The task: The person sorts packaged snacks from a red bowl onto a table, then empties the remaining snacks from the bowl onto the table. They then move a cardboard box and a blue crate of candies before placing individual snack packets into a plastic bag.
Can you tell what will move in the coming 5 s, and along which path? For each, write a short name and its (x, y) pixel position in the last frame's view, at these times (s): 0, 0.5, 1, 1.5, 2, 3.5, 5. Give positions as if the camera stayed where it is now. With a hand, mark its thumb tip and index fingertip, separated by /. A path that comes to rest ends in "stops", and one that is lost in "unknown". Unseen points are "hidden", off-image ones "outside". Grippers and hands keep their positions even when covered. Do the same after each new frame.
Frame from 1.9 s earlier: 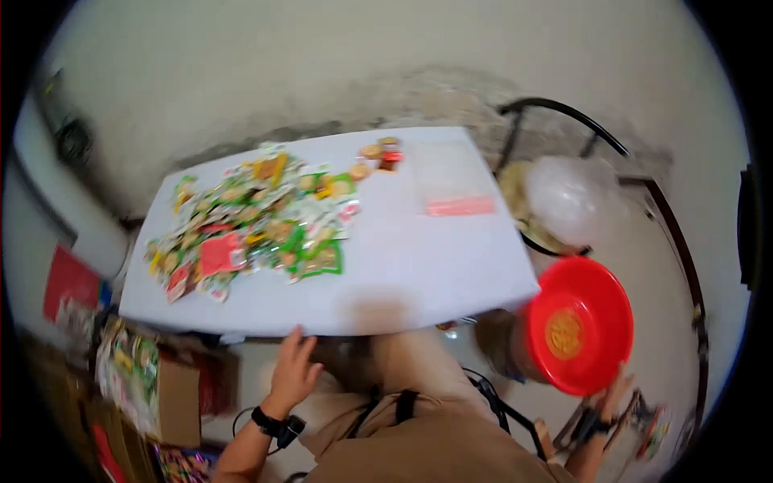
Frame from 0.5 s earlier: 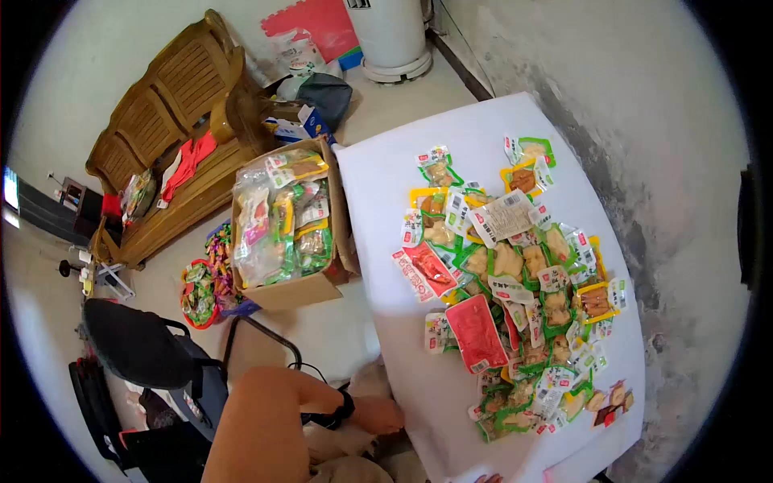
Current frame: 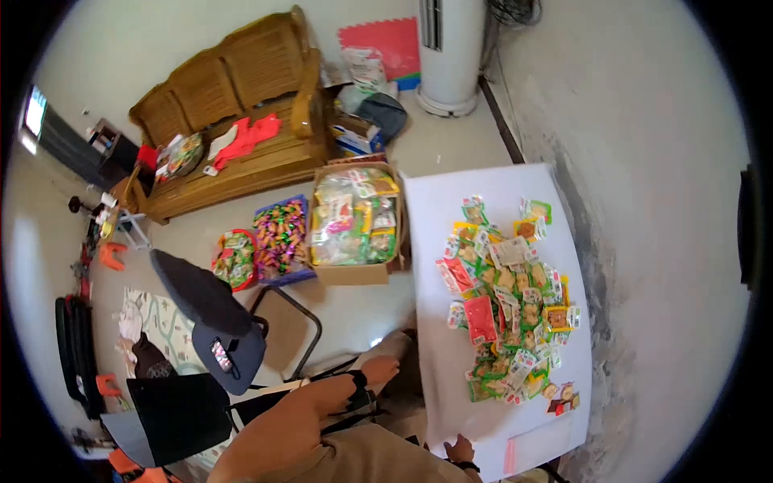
cardboard box of snack packets: (356, 220) (356, 220) (356, 220) (359, 222) (355, 214) (280, 165) (234, 153)
left hand: (398, 369)/(395, 366) (324, 285)/(328, 292) (311, 247)/(311, 251) (316, 227)/(311, 227) (314, 226)/(315, 222) (240, 163)/(240, 160) (284, 250)/(283, 257)
right hand: (444, 443)/(460, 433) (432, 386)/(444, 382) (409, 242)/(420, 234) (395, 222)/(399, 221) (390, 214)/(389, 220) (298, 150)/(301, 151) (298, 191)/(304, 184)

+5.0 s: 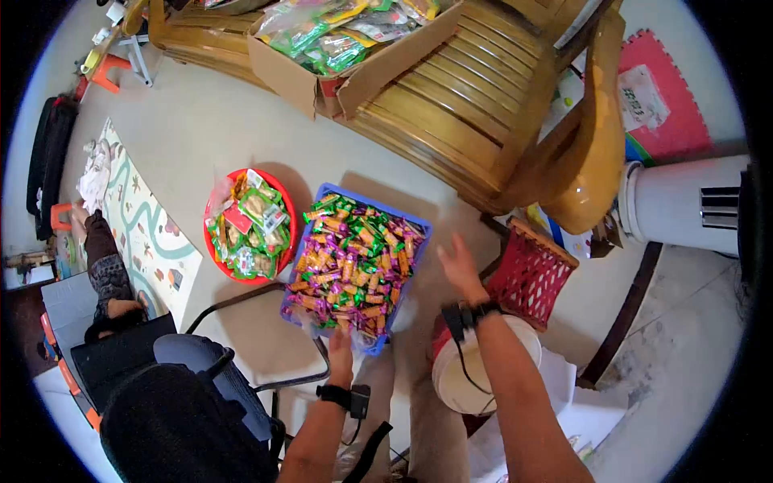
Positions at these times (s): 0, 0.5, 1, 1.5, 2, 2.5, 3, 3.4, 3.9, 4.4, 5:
white bucket with red label: (483, 362) (483, 362) (483, 362) (483, 362) (483, 362) (483, 362) (478, 360) (451, 412) (346, 444) (344, 433) (311, 428)
left hand: (349, 330)/(339, 321) (318, 344)/(312, 332) (260, 359)/(268, 345) (304, 376)/(304, 370) (336, 398)/(332, 387) (430, 381)/(414, 362) (435, 373)/(431, 354) (402, 444)/(390, 425) outside/(312, 477) outside outside/(251, 471)
right hand: (438, 247)/(454, 230) (576, 205)/(597, 163) (576, 208)/(592, 163) (582, 203)/(594, 163) (539, 355)/(561, 325) (459, 426)/(465, 418) (465, 402)/(467, 391) (468, 448)/(479, 435) (465, 409)/(461, 397) (386, 297)/(391, 292) (390, 300)/(397, 295)

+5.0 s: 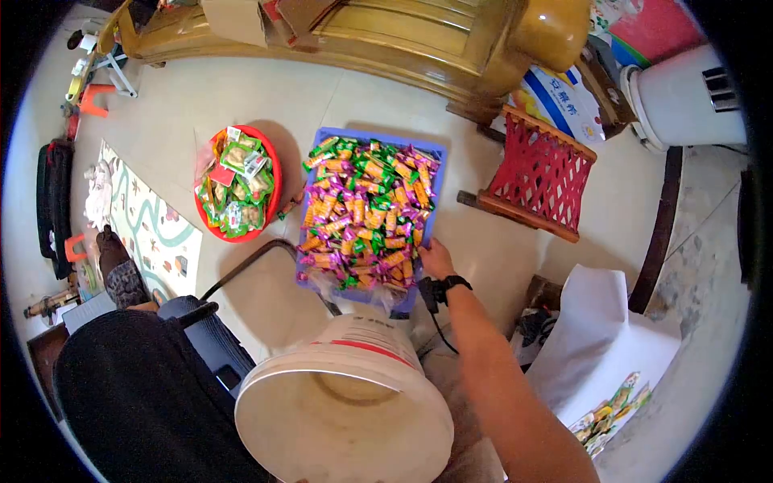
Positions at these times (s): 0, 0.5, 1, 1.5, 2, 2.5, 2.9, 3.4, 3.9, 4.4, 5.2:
white bucket with red label: (347, 408) (203, 273) (240, 83) (290, 86) stops
blue crate of candies: (368, 217) (370, 208) (367, 208) (370, 213) (370, 208) (372, 206) (372, 208) (372, 216) (373, 217) (379, 223) (425, 255)
orange and purple wrapped candy: (291, 205) (291, 205) (291, 205) (291, 205) (281, 198) (270, 190) hidden hidden hidden hidden hidden
left hand: (301, 482)/(287, 467) (167, 383)/(175, 366) (213, 149)/(223, 145) (262, 126)/(272, 127) (273, 175)/(255, 166) (274, 179)/(270, 180) (367, 215)/(372, 200) (316, 269)/(305, 248) (313, 260)/(307, 245) (315, 258)/(310, 244) (338, 279)/(335, 258)
right hand: (418, 245)/(424, 239) (430, 248)/(437, 246) (420, 249)/(427, 248) (426, 259)/(431, 257) (426, 260)/(429, 258) (424, 259)/(426, 257) (420, 256)/(424, 254) (415, 283)/(423, 277) (408, 292)/(414, 289) (409, 301)/(417, 300) (441, 351)/(454, 341)

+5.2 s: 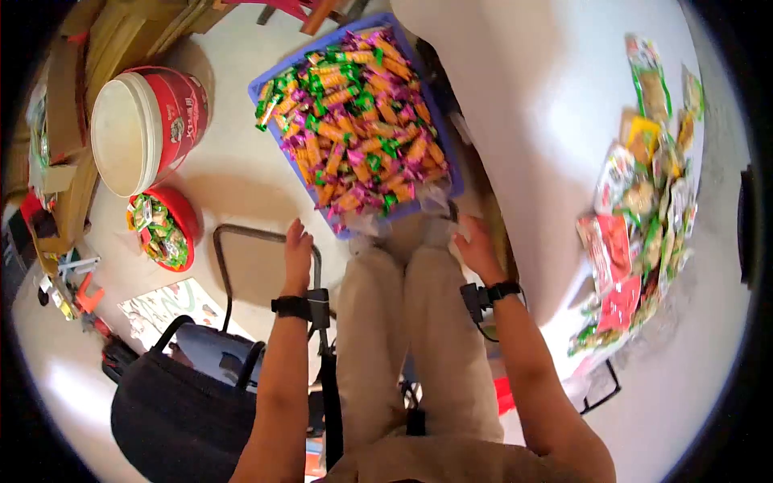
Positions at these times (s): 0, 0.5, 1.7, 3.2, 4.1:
black metal-framed chair: (326, 405) (326, 405) (424, 368) hidden hidden
left hand: (308, 233)/(296, 216) (331, 290)/(327, 270) (325, 399)/(321, 394) (433, 380)/(426, 375) (498, 405)/(505, 399)
right hand: (460, 229)/(467, 209) (496, 361)/(495, 346) (450, 424)/(445, 416) (450, 386)/(446, 382) (451, 341)/(450, 335)

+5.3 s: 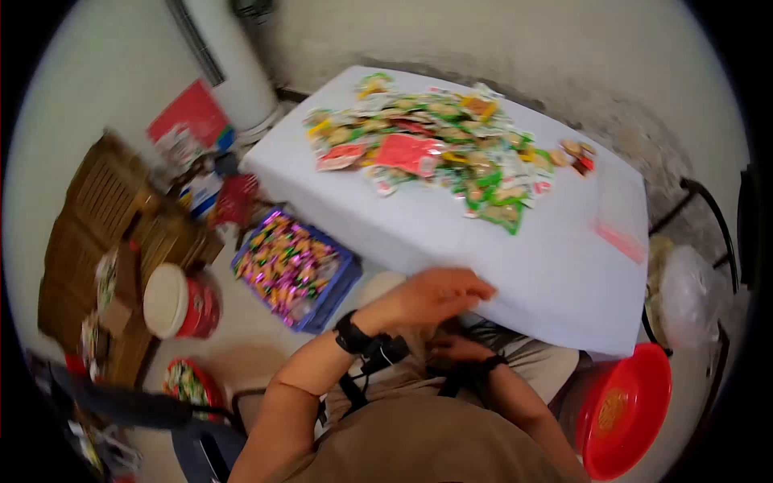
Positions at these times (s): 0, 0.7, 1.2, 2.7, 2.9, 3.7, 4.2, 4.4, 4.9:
blue crate of candies: (294, 269) (300, 268) (294, 265) (319, 335) (312, 334) (322, 333) (328, 331) (330, 333) (361, 350)
black metal-framed chair: hidden hidden hidden (530, 431) (529, 439) (456, 435) (449, 463) stops
left hand: (473, 301)/(488, 292) (290, 319)/(290, 320) (280, 308)/(281, 310) (337, 370)/(334, 362) (320, 373)/(323, 371) (319, 368)/(321, 369) (325, 367)/(325, 366) (325, 372)/(323, 370) (345, 396)/(335, 384)
right hand: (432, 350)/(429, 345) (408, 285)/(401, 278) (387, 263)/(383, 259) (532, 419)/(540, 411) (532, 425)/(546, 411) outside (550, 471)/(558, 465) (593, 435)/(589, 429) (598, 436)/(592, 430)

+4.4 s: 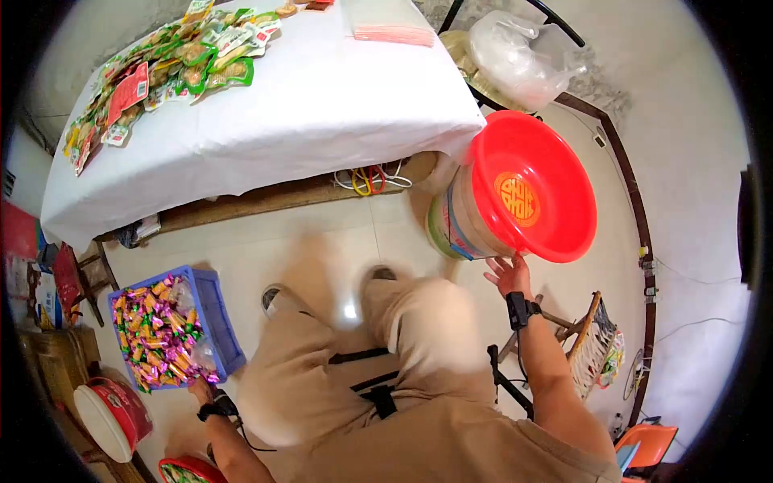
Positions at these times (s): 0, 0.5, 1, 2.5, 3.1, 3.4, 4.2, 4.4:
blue crate of candies: (173, 328) (197, 323) (211, 306) (239, 285) (241, 288) (191, 411) (235, 284) (238, 283)
empty red basin with gold emblem: (529, 188) (530, 191) (553, 227) (593, 195) (574, 122) (212, 233) (163, 383) (159, 381)
white bucket with green label: (459, 221) (459, 228) (480, 254) (558, 218) stops
left hand: (200, 371)/(197, 370) (220, 382)/(205, 376) (232, 369)/(216, 363) (274, 351)/(272, 343) (271, 346)/(258, 345) (212, 422)/(194, 373) (195, 396)/(198, 388) (187, 367)/(195, 361)
right hand: (518, 248)/(507, 246) (527, 248)/(513, 246) (555, 281)/(543, 272) (607, 234)/(598, 234) (622, 217)/(607, 204) (433, 216)/(408, 194) (333, 307)/(333, 302) (323, 314)/(320, 315)

